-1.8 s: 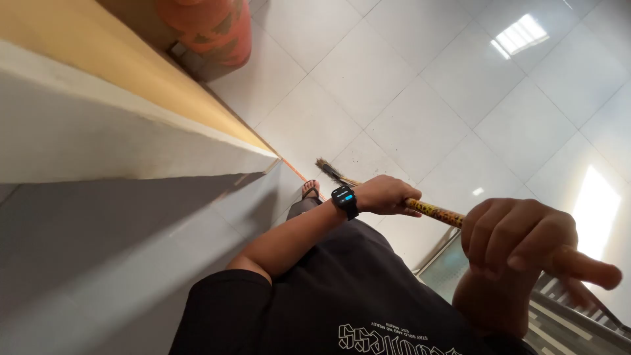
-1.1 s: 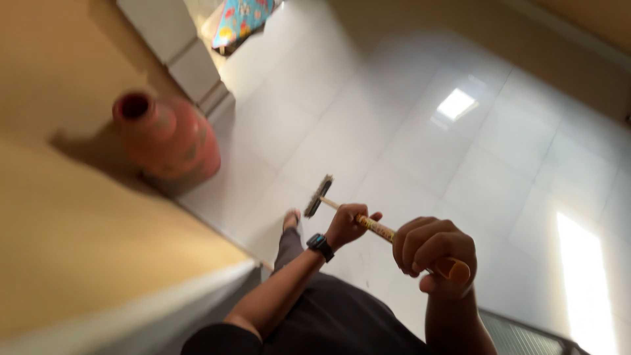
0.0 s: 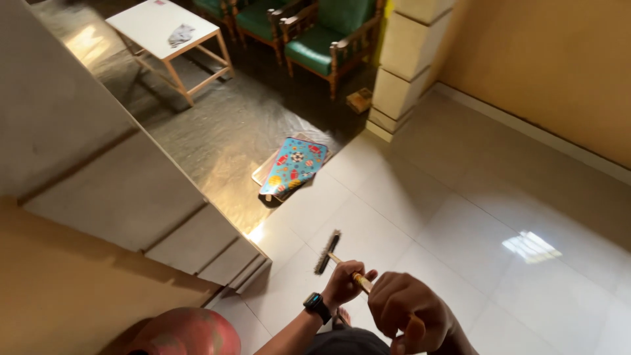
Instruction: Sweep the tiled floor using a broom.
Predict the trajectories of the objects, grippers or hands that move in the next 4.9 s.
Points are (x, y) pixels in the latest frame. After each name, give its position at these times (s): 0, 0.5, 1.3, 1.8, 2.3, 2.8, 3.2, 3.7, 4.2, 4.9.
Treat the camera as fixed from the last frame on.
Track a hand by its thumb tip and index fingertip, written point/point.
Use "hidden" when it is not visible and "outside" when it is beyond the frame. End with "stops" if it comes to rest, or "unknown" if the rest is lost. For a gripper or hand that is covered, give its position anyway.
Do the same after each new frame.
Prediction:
broom with yellow patterned handle: (357, 278) (362, 161) (371, 76) (392, 60) (416, 74) (395, 42) (411, 76) (399, 40) (405, 75) (384, 58)
left hand: (377, 274)/(357, 280) (380, 185)/(369, 189) (381, 113)/(377, 113) (395, 90)/(387, 93) (419, 113)/(412, 113) (389, 85)/(390, 85) (409, 120)/(406, 119) (394, 86)/(390, 87) (400, 117)/(398, 116) (375, 95)/(372, 93)
right hand: (402, 339)/(398, 331) (373, 130)/(373, 147) (385, 28)/(388, 37) (408, 28)/(413, 35) (410, 31)/(413, 31) outside (410, 24)/(411, 24) outside (404, 25)/(407, 26) (400, 17)/(399, 28)

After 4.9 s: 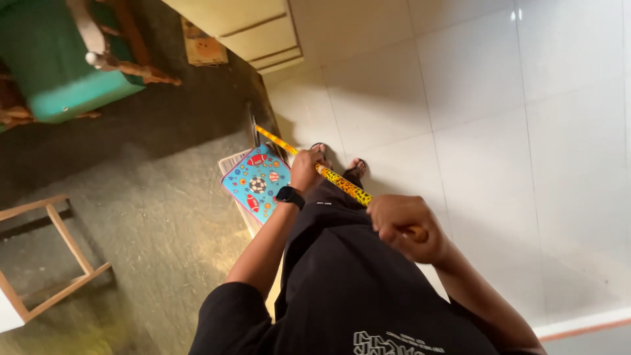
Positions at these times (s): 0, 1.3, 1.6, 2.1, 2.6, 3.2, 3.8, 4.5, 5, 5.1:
broom with yellow patterned handle: (320, 169) (386, 175) (379, 170) (292, 152) (397, 131) (363, 135) (425, 99) (379, 182) (247, 265) (258, 247)
left hand: (328, 163)/(321, 165) (399, 174)/(390, 173) (400, 167)/(389, 168) (306, 143)/(298, 145) (411, 125)/(396, 125) (361, 129)/(351, 132) (413, 102)/(397, 106) (365, 180)/(366, 166) (219, 248)/(233, 237) (229, 233)/(242, 225)
right hand: (383, 237)/(392, 236) (370, 245)/(404, 257) (334, 262)/(368, 267) (316, 207)/(322, 210) (363, 213)/(400, 222) (382, 181)/(408, 193) (472, 180)/(506, 197) (305, 287)/(288, 281) (201, 314)/(176, 311) (264, 229)/(230, 263)

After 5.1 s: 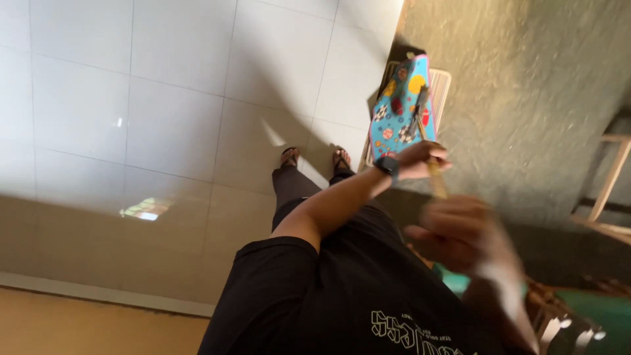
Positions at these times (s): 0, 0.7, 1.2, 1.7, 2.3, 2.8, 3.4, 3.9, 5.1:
broom with yellow patterned handle: (433, 165) (300, 160) (293, 163) (294, 157) (280, 150) (317, 178) (334, 103) (370, 54) (381, 58)
left hand: (449, 164)/(434, 161) (321, 169)/(315, 167) (319, 166)/(314, 165) (306, 157)/(305, 158) (298, 148)/(295, 148) (345, 182)/(335, 184) (352, 118)/(339, 119) (365, 64)/(350, 72) (398, 87)/(382, 91)
right hand: (409, 234)/(450, 236) (342, 260)/(351, 247) (253, 220)/(283, 225) (361, 215)/(357, 205) (265, 213)/(296, 213) (298, 278)/(336, 281) (261, 113)/(279, 118) (386, 89)/(426, 107) (354, 55)/(377, 46)

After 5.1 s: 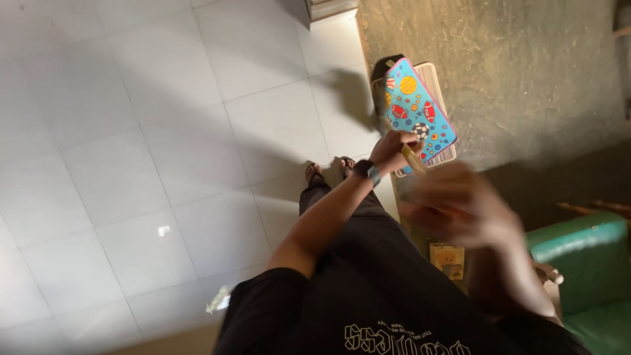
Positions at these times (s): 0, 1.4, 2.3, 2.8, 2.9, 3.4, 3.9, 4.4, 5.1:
broom with yellow patterned handle: (407, 153) (302, 181) (331, 152) (318, 159) (351, 160) (315, 158) (328, 142) (387, 35) outside
left hand: (420, 144)/(408, 152) (316, 172)/(315, 172) (355, 153)/(348, 146) (326, 160)/(320, 162) (366, 154)/(362, 158) (335, 150)/(327, 154) (339, 136)/(334, 143) (405, 54)/(394, 52) (349, 30)/(349, 36)
right hand: (414, 212)/(432, 203) (321, 233)/(346, 218) (331, 199)/(360, 190) (402, 176)/(397, 169) (451, 205)/(457, 196) (321, 216)/(346, 203) (412, 168)/(419, 162) (364, 87)/(390, 74) outside

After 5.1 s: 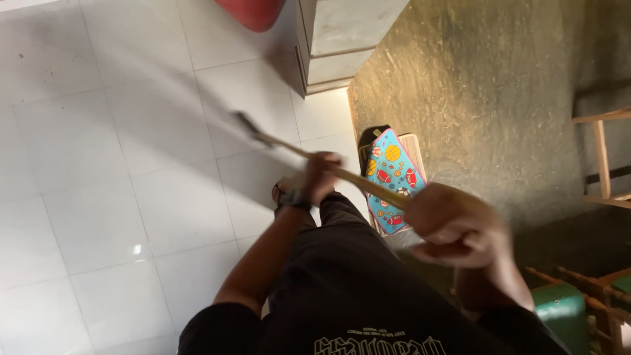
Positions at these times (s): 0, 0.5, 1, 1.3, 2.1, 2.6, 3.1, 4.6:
broom with yellow patterned handle: (338, 172) (321, 166) (281, 173) (346, 176) (279, 180) (286, 175) (250, 191) (328, 162)
left hand: (338, 163)/(338, 168) (342, 159)/(333, 160) (301, 164)/(289, 172) (377, 166)/(365, 168) (290, 172)/(288, 169) (315, 164)/(312, 160) (260, 179)/(258, 182) (348, 154)/(345, 153)
right hand: (416, 254)/(435, 246) (304, 231)/(331, 219) (350, 201)/(352, 189) (351, 256)/(358, 240) (362, 193)/(353, 183) (262, 229)/(285, 215) (297, 196)/(297, 191) (323, 202)/(327, 192)

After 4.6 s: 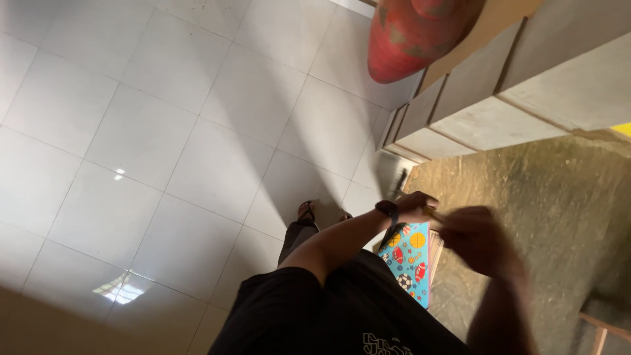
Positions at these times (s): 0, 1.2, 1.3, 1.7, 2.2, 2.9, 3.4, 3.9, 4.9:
broom with yellow patterned handle: (430, 211) (411, 207) (380, 201) (306, 174) (385, 158) (329, 57) (336, 57) (321, 62) (342, 57)
left hand: (432, 215)/(428, 213) (421, 216)/(425, 210) (386, 210)/(387, 202) (310, 174)/(303, 178) (400, 176)/(389, 177) (341, 80)/(331, 89) (344, 93)/(341, 93) (334, 92)/(326, 95) (351, 84)/(345, 85)
right hand: (439, 239)/(446, 233) (399, 236)/(426, 237) (381, 233)/(399, 231) (353, 204)/(359, 206) (402, 158)/(412, 154) (325, 33)/(351, 27) outside/(409, 5) (324, 36)/(342, 35) (339, 30)/(354, 33)

